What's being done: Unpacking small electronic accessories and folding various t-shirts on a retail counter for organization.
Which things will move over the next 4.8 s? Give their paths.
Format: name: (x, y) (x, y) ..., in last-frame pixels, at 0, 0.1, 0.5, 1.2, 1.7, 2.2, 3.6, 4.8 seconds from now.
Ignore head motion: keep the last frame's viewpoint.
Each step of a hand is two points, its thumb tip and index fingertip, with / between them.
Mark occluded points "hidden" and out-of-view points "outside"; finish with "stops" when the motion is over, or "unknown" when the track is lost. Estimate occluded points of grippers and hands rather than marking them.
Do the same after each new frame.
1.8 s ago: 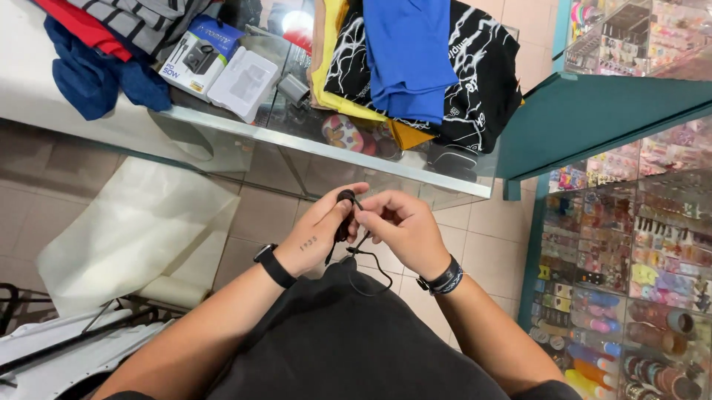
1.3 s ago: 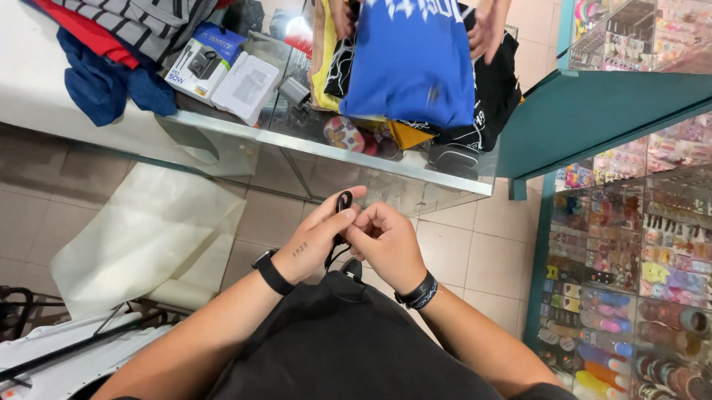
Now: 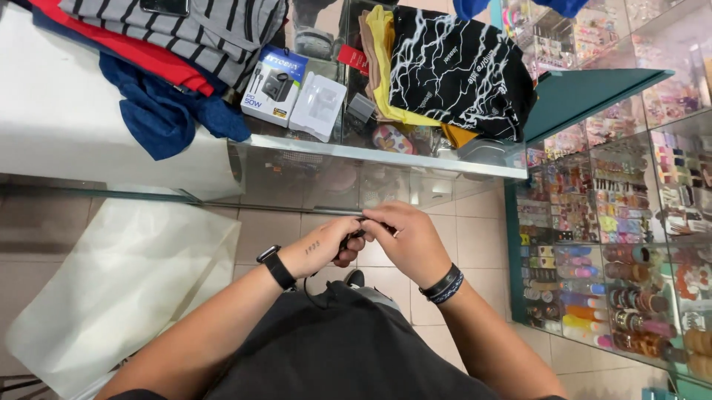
black USB cable: (353, 237) (356, 232) (364, 217) (356, 191) (381, 209) (391, 221) (371, 214) (331, 222)
left hand: (360, 222)/(365, 235) (362, 220)/(366, 230) (366, 201)/(365, 224) (358, 164)/(375, 178) (379, 183)/(395, 191) (389, 199)/(403, 214) (374, 207)/(383, 207) (314, 182)/(331, 200)
right hand: (369, 220)/(359, 212) (368, 220)/(361, 206) (375, 231)/(382, 196) (411, 250)/(397, 245) (414, 251)/(398, 244) (409, 239)/(407, 237) (380, 222)/(375, 219) (350, 269)/(339, 260)

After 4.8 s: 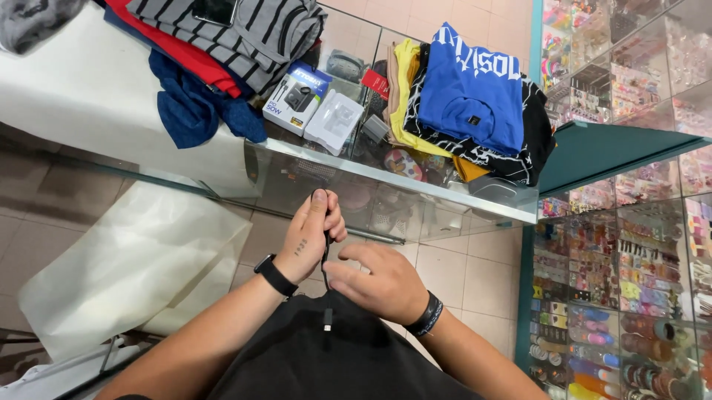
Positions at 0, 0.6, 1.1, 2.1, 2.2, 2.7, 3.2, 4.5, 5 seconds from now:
black USB cable: (326, 228) (326, 223) (346, 224) (393, 245) (402, 250) (431, 278) (449, 269) (350, 239) (295, 211)
left hand: (318, 188)/(332, 207) (317, 181)/(334, 203) (344, 186)/(359, 209) (390, 207)/(401, 234) (396, 209)/(406, 237) (432, 238)/(434, 262) (453, 262)/(459, 251) (354, 240)/(346, 254) (305, 199)/(308, 224)
right hand: (335, 277)/(326, 265) (340, 269)/(344, 269) (358, 254)/(357, 240) (422, 246)/(422, 237) (427, 248)/(426, 240) (434, 273)/(438, 269) (438, 272)/(417, 256) (355, 239)/(347, 236) (303, 209)/(313, 204)

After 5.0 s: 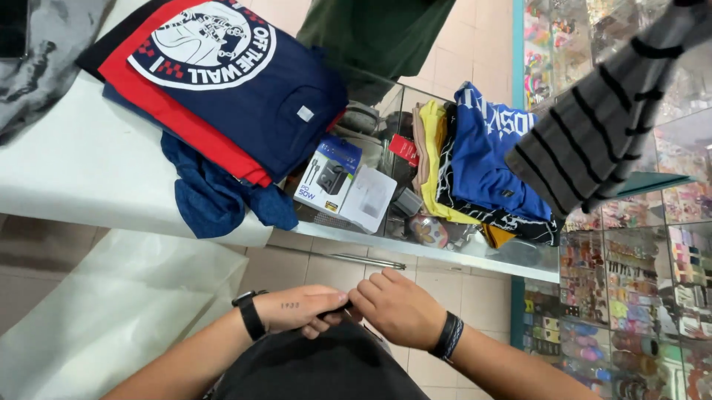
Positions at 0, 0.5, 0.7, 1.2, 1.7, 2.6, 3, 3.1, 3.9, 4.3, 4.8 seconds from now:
black USB cable: (339, 309) (332, 263) (313, 249) (306, 210) (342, 209) (322, 256) (317, 309) (327, 320) (461, 357) (481, 352) (486, 341)
thin black twist tie: hidden hidden hidden hidden hidden (345, 274) (326, 344) (335, 354) (450, 345) (464, 347) (482, 350)
left hand: (348, 293)/(352, 319) (319, 269)/(316, 291) (304, 260)/(305, 282) (305, 224)/(314, 232) (344, 220)/(354, 227) (319, 265)/(329, 277) (306, 318)/(319, 330) (317, 330)/(329, 340) (454, 358)/(443, 362) (464, 359)/(460, 369) (480, 358)/(483, 311)
right hand: (351, 309)/(359, 301) (352, 209)/(341, 197) (350, 180)/(346, 172) (363, 274)/(369, 270) (406, 259)/(406, 262) (355, 278)/(351, 279) (333, 352)/(315, 349) (341, 359)/(318, 359) (455, 368)/(445, 339) (480, 367)/(472, 346) (490, 351)/(483, 325)

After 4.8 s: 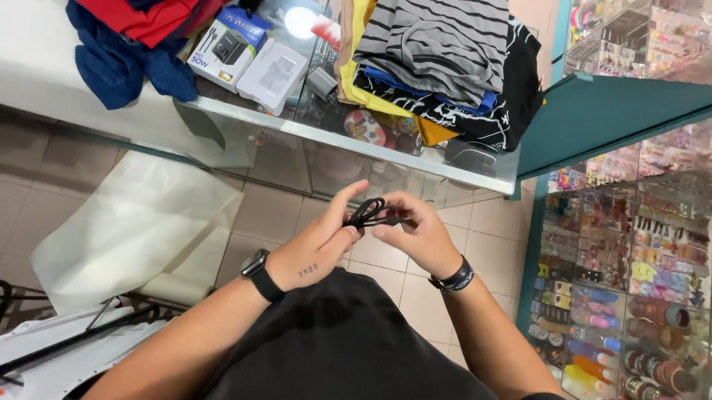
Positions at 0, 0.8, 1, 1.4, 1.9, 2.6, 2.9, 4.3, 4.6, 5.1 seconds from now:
black USB cable: (364, 217) (376, 205) (377, 204) (376, 215) (385, 230) (378, 220) (354, 211) (237, 78) (248, 94) (258, 95)
thin black twist tie: (358, 226) (374, 217) (375, 216) (375, 227) (387, 244) (378, 231) (356, 228) (232, 93) (244, 108) hidden
left hand: (347, 229)/(365, 185) (367, 220)/(381, 214) (364, 222)/(370, 210) (370, 224)/(375, 207) (373, 238)/(383, 227) (369, 241)/(385, 228) (338, 239)/(359, 211) (218, 111)/(252, 100) (209, 105)/(252, 99) (216, 104)/(281, 105)
right hand: (368, 228)/(369, 203) (376, 210)/(388, 218) (378, 213)/(382, 212) (379, 228)/(380, 229) (396, 251)/(397, 258) (382, 233)/(384, 246) (358, 233)/(361, 234) (233, 85)/(216, 78) (250, 118)/(247, 116) (296, 92)/(287, 73)

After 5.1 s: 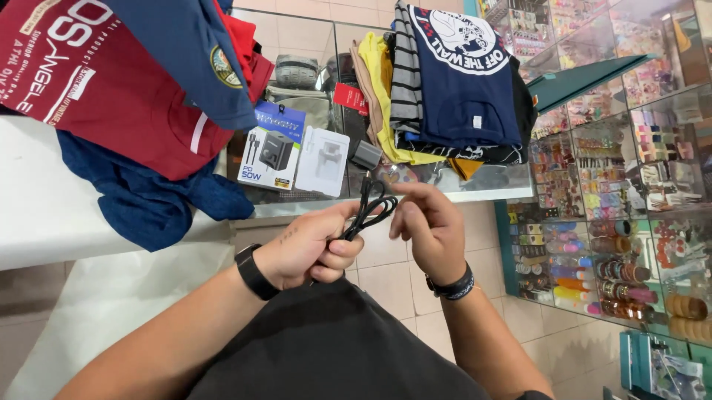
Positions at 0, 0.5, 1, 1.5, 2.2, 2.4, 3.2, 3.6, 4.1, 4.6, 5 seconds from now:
black USB cable: (366, 213) (359, 230) (339, 239) (341, 213) (352, 205) (356, 204) (371, 144) (366, 149) (361, 148) (380, 127) (392, 153)
blue and white charger box: (271, 147) (271, 147) (271, 147) (271, 147) (271, 147) (271, 147) (271, 147) (271, 147) (271, 147) (266, 125) (258, 131)
left hand: (341, 240)/(379, 210) (345, 235)/(348, 220) (332, 237)/(324, 237) (332, 209)/(325, 219) (345, 209)/(345, 219) (351, 204)/(354, 211) (335, 184)/(297, 161) (356, 167)/(353, 156) (367, 160)/(372, 168) (293, 148)/(290, 135) (352, 184)/(324, 138)
right hand: (409, 205)/(392, 187) (365, 235)/(366, 226) (337, 250)/(341, 235) (339, 221)/(340, 215) (358, 219)/(358, 204) (360, 217)/(359, 203) (375, 153)/(344, 125) (366, 155)/(348, 148) (351, 149)/(333, 147) (363, 132)/(363, 136) (384, 160)/(384, 158)

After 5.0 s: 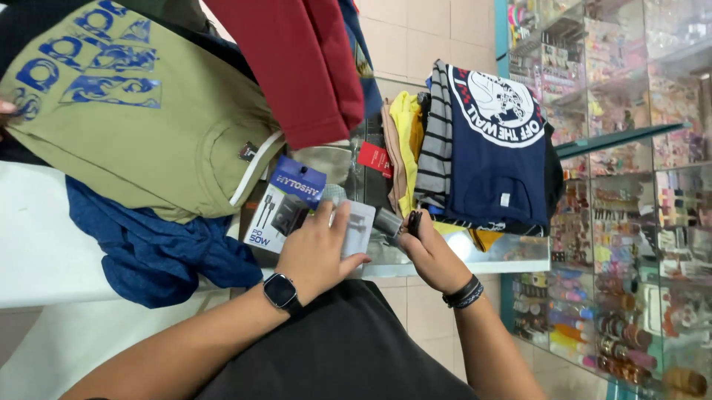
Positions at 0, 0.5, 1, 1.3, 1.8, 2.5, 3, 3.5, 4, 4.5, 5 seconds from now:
black USB cable: (414, 224) (427, 226) (393, 219) (397, 218) (369, 217) (397, 209) (404, 213) (402, 214) (400, 210) (391, 205) (365, 218)
white plastic packaging tray: (354, 229) (351, 210) (342, 223) (342, 224) (350, 229) (351, 222) (351, 222) (351, 222) (351, 222) (351, 222) (347, 233)
gray charger block: (387, 222) (387, 222) (381, 220) (386, 222) (355, 227) (354, 232) (359, 240) (360, 244) (361, 235) (358, 233) (349, 239)
left hand: (369, 256)/(345, 204) (344, 246)/(346, 224) (328, 262)/(332, 240) (357, 265)/(335, 214) (346, 256)/(339, 214) (348, 245)/(347, 214) (359, 259)/(353, 221) (354, 260)/(348, 224) (349, 252)/(349, 228) (340, 247)/(354, 233) (347, 264)/(327, 211)
right hand: (405, 231)/(404, 227) (413, 233)/(411, 218) (380, 237)/(394, 210) (383, 235)/(393, 218) (372, 237)/(365, 207) (376, 231)/(375, 219) (379, 234)/(372, 227) (380, 236)/(371, 223) (378, 235)/(372, 229) (375, 229)/(371, 219) (365, 226)/(365, 219)

